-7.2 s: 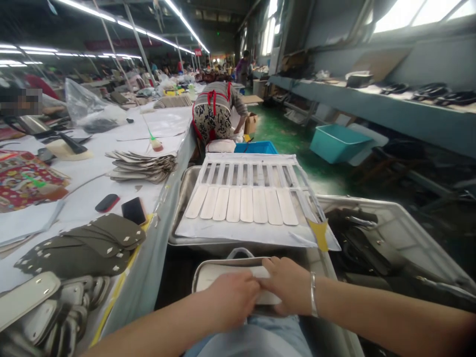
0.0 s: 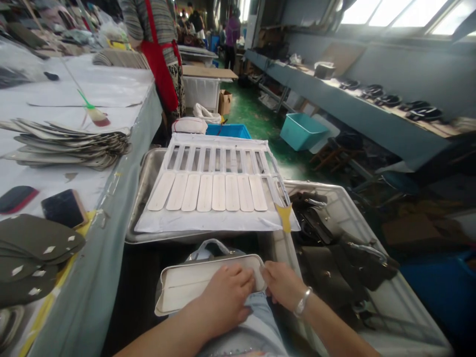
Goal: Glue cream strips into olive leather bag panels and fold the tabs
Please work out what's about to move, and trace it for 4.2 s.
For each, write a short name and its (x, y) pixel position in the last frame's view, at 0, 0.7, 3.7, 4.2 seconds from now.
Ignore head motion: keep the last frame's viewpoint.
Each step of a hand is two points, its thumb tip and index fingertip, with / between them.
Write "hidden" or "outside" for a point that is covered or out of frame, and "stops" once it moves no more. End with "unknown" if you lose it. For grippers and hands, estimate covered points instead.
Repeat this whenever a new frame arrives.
left hand: (253, 314)/(257, 285) (259, 326)/(260, 281) (160, 286)/(182, 271) (183, 288)/(189, 271)
right hand: (262, 265)/(264, 281) (251, 270)/(263, 274) (174, 269)/(173, 277) (224, 262)/(217, 259)

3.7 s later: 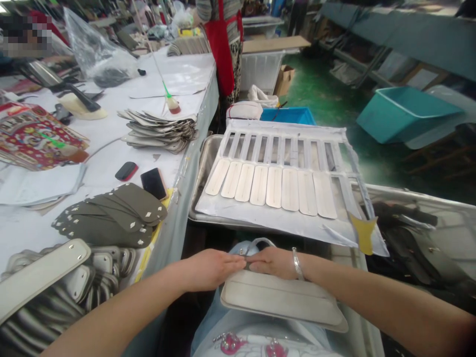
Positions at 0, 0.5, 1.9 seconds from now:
left hand: (230, 277)/(249, 269) (254, 289)/(257, 272) (316, 319)/(313, 320)
right hand: (244, 266)/(238, 271) (298, 276)/(283, 267) (334, 319)/(334, 352)

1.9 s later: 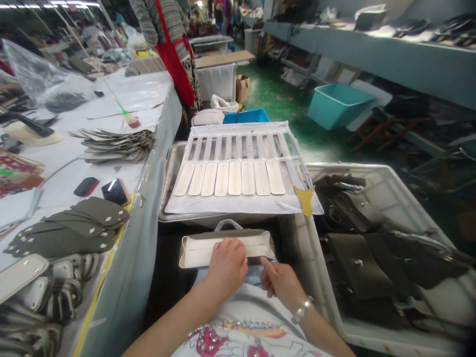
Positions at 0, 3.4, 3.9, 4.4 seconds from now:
yellow plastic scraper: (305, 200) (305, 200) (307, 198) (299, 210)
left hand: (245, 259)/(244, 260) (186, 258)/(190, 260) unknown
right hand: (262, 257)/(263, 280) (249, 250)/(246, 265) (309, 204)/(313, 204) unknown

